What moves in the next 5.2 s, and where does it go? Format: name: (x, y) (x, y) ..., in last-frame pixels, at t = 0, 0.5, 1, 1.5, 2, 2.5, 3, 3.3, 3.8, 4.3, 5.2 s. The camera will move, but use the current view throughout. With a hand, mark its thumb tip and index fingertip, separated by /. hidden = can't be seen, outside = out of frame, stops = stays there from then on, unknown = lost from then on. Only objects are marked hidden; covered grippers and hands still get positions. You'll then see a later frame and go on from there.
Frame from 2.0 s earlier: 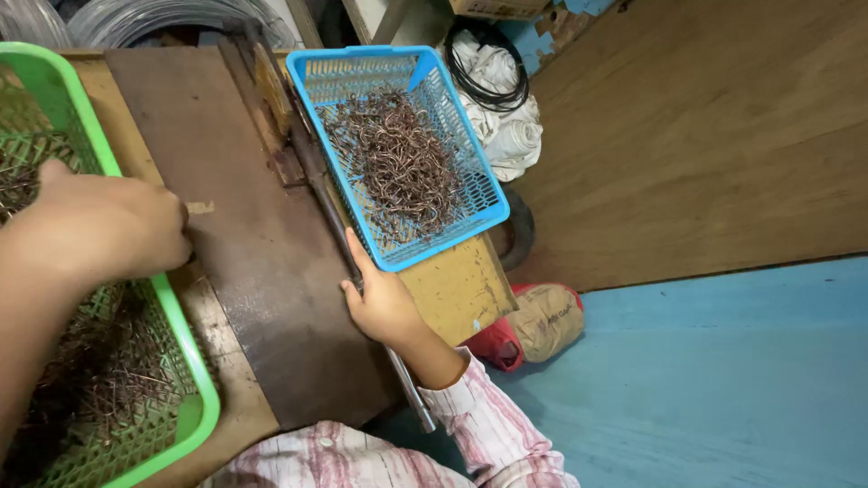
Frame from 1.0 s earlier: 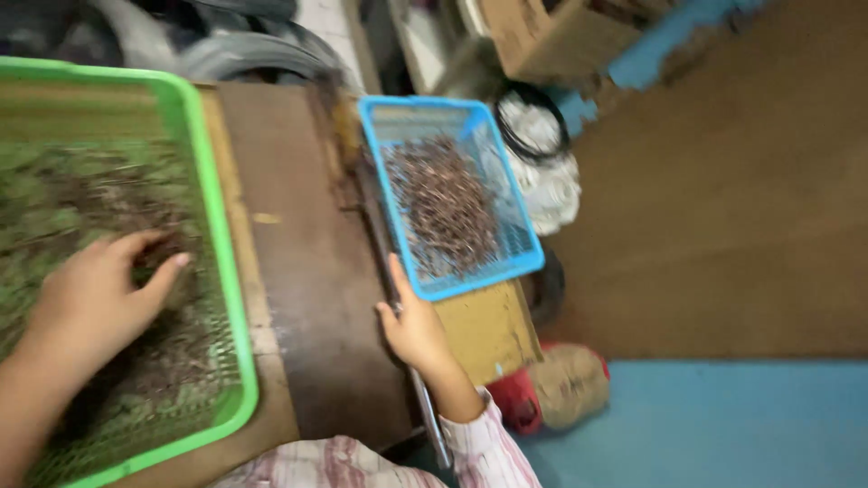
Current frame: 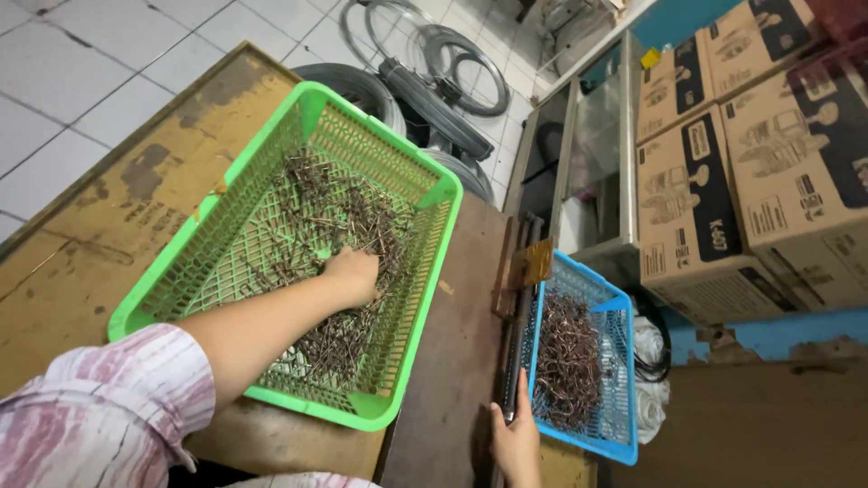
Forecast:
long steel lever handle: (514, 363) (514, 363) (514, 363) (514, 363) (514, 363) (514, 363) (520, 367) (544, 371) (543, 375) (539, 376) (520, 378)
small copper wire hooks: hidden hidden hidden hidden (366, 233) (401, 222) (483, 264) (485, 272) (493, 274) (497, 278) (506, 278)
left hand: (384, 296)/(369, 273) (369, 299)/(363, 285) (362, 276)/(365, 284) (395, 249)/(394, 249) (358, 226)/(369, 226) (396, 241)/(395, 239) (457, 269)/(460, 266) (459, 263)/(461, 265) (474, 270)/(481, 265) (480, 271)/(488, 268) (489, 279)/(493, 271)
right hand: (495, 405)/(525, 366) (493, 405)/(522, 367) (492, 403)/(521, 368) (491, 403)/(521, 367) (492, 403)/(521, 368) (485, 404)/(519, 366) (495, 412)/(524, 366) (526, 410)/(548, 357) (524, 412)/(546, 363) (523, 412)/(542, 364) (504, 413)/(522, 372)

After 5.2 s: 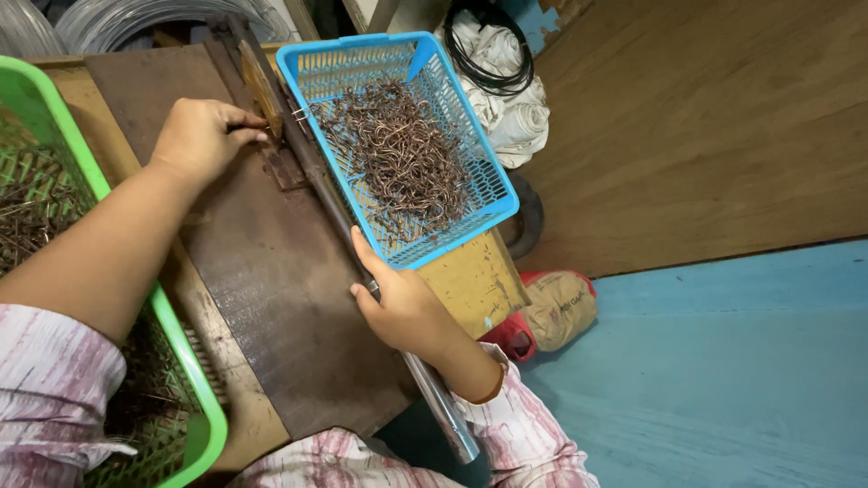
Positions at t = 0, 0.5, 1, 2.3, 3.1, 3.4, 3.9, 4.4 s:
long steel lever handle: (351, 241) (352, 242) (355, 243) (351, 243) (362, 251) (349, 242) (349, 244) (372, 225)
small copper wire hooks: (274, 123) (268, 128) (268, 128) hidden hidden hidden (265, 135) (304, 178)
left hand: (266, 136)/(264, 121) (274, 163)/(220, 96) (412, 212)/(404, 165) (410, 220)/(405, 185) (399, 203)/(393, 169) (264, 142)/(235, 103) (250, 136)/(261, 133) (286, 196)/(284, 180)
right hand: (359, 289)/(354, 227) (359, 287)/(354, 228) (356, 286)/(357, 238) (359, 284)/(376, 274) (359, 290)/(379, 278) (361, 297)/(359, 240) (360, 302)/(356, 235) (377, 280)/(372, 202)

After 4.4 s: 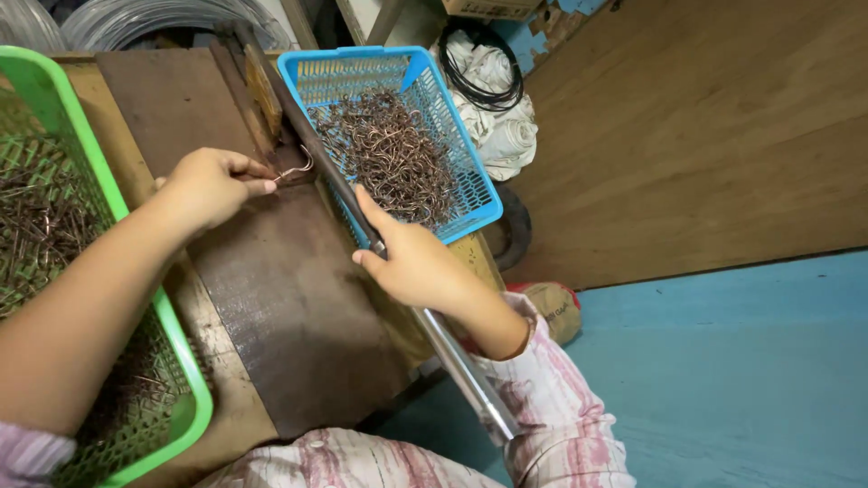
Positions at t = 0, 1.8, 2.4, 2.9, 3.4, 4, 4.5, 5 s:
long steel lever handle: (355, 210) (337, 224) stops
right hand: (358, 261)/(356, 189) (342, 277)/(346, 219) (344, 274)/(356, 209) (352, 269)/(363, 208) stops

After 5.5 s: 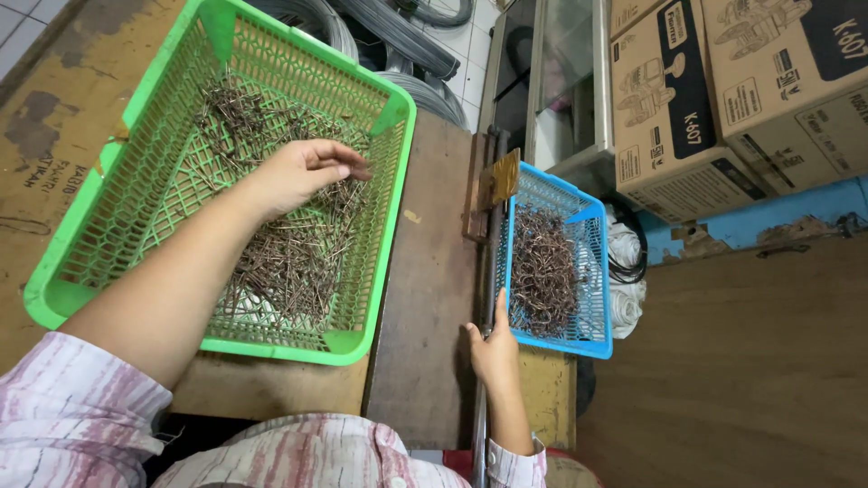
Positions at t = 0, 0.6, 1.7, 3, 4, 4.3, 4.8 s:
small copper wire hooks: (347, 169) (339, 189) (433, 204) (462, 209) (465, 208) (472, 207) (464, 208)
left hand: (348, 175)/(364, 158) (344, 195)/(358, 186) (407, 213)/(413, 204) (456, 206)/(462, 206) (457, 207)/(462, 202) (464, 200)/(452, 175) (459, 210)/(462, 203)

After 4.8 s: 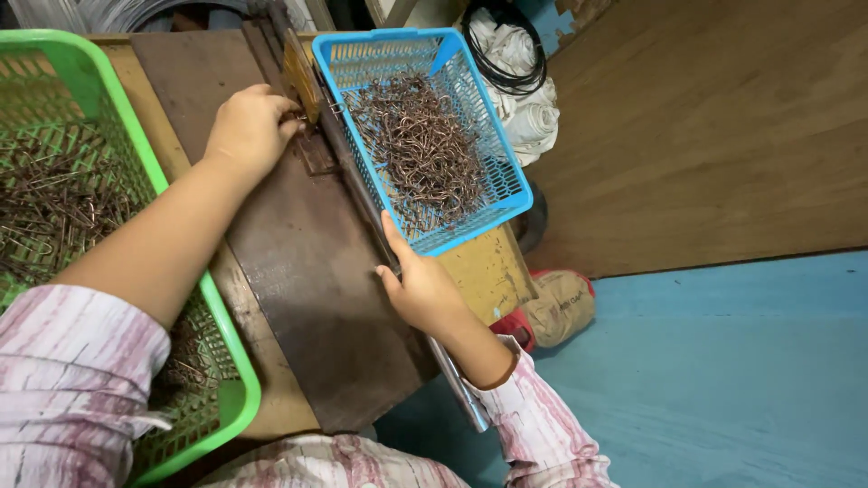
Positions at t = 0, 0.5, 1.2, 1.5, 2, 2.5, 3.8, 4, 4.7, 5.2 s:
long steel lever handle: (376, 224) (374, 223) (383, 239) (378, 228) (379, 233) (377, 232) (367, 222) (365, 221) (384, 204) (373, 226)
small copper wire hooks: (305, 119) (307, 119) (298, 119) (298, 119) hidden hidden (302, 120) (302, 117) (293, 106) (312, 131)
left hand: (299, 127)/(298, 114) (298, 125)/(300, 114) (434, 209)/(423, 177) (433, 212)/(421, 181) (430, 217)/(424, 185) (428, 218)/(423, 188) (290, 120)/(289, 122) (290, 116)/(288, 120) (280, 139)/(276, 127) (303, 144)/(305, 123)
right hand: (381, 272)/(385, 212) (381, 272)/(385, 213) (378, 268)/(394, 245) (379, 274)/(400, 242) (384, 264)/(397, 254) (384, 262)/(395, 254) (377, 276)/(378, 217) (376, 280)/(378, 218) (397, 267)/(397, 196) (381, 278)/(381, 222)

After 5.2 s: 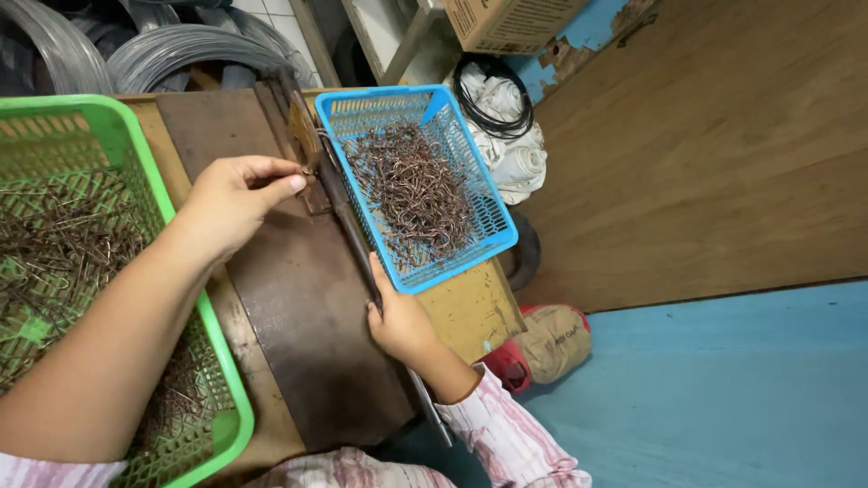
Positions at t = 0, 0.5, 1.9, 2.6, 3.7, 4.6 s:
left hand: (300, 183)/(303, 166) (213, 245)/(205, 238) (167, 292)/(79, 249) (172, 350)/(146, 290) (93, 319)/(94, 289) (83, 247)/(64, 230)
right hand: (371, 308)/(372, 254) (372, 302)/(374, 249) (380, 282)/(381, 229) stops

